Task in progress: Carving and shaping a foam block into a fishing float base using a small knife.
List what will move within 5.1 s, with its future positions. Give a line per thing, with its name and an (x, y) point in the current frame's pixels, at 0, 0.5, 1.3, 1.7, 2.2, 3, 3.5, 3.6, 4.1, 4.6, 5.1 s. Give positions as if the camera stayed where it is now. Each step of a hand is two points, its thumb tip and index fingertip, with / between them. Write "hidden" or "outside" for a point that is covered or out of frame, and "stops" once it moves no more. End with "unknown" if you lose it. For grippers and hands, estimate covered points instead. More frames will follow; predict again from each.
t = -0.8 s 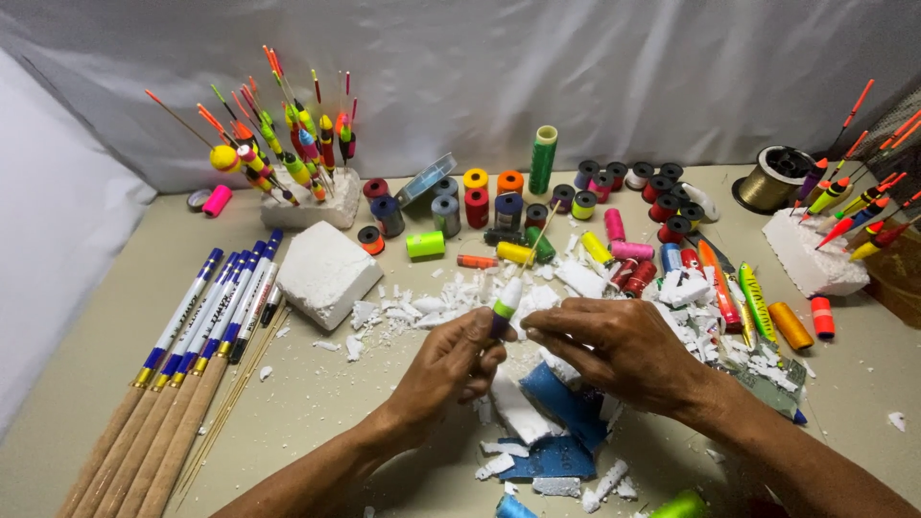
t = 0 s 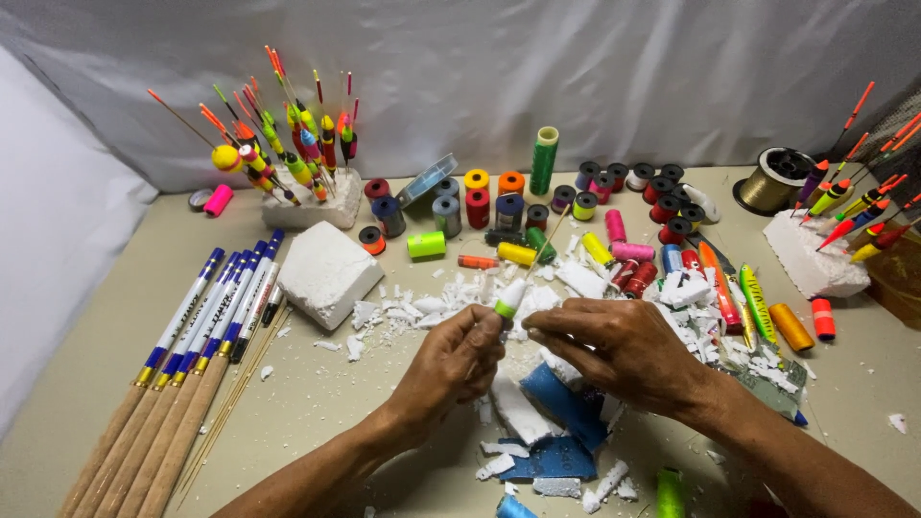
lime green thread spool: (671, 494) (669, 493) (669, 493) (669, 493) (673, 488) (694, 477) (680, 461) (682, 459) (680, 455) (677, 449) (679, 466)
left hand: (496, 324)/(501, 340) (488, 316)/(515, 344) (488, 315)/(519, 329) (495, 321)/(498, 343) (488, 319)/(515, 338) (491, 316)/(519, 348) (492, 316)/(518, 349) (489, 315)/(521, 351) (501, 327)/(509, 342) (494, 321)/(520, 341) (493, 318)/(523, 345)

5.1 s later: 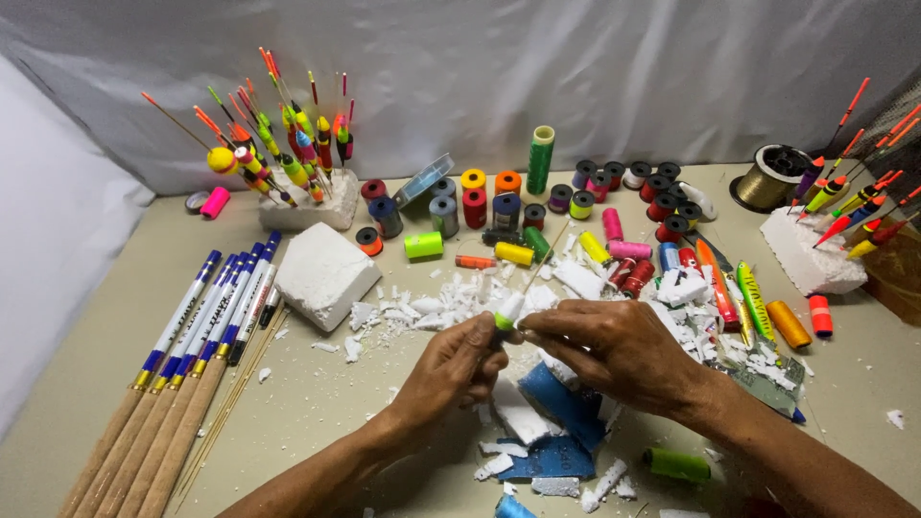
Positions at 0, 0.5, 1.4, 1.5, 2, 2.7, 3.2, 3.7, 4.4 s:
lime green thread spool: (676, 465) (676, 464) (676, 464) (676, 464) (676, 464) (676, 464) (670, 457) (662, 449) (654, 442)
left hand: (489, 318)/(520, 344) (493, 325)/(506, 343) (495, 323)/(505, 335) (492, 321)/(504, 340) (492, 315)/(498, 325) (488, 318)/(515, 345) (497, 324)/(505, 343) (491, 320)/(514, 344) (497, 328)/(507, 346)

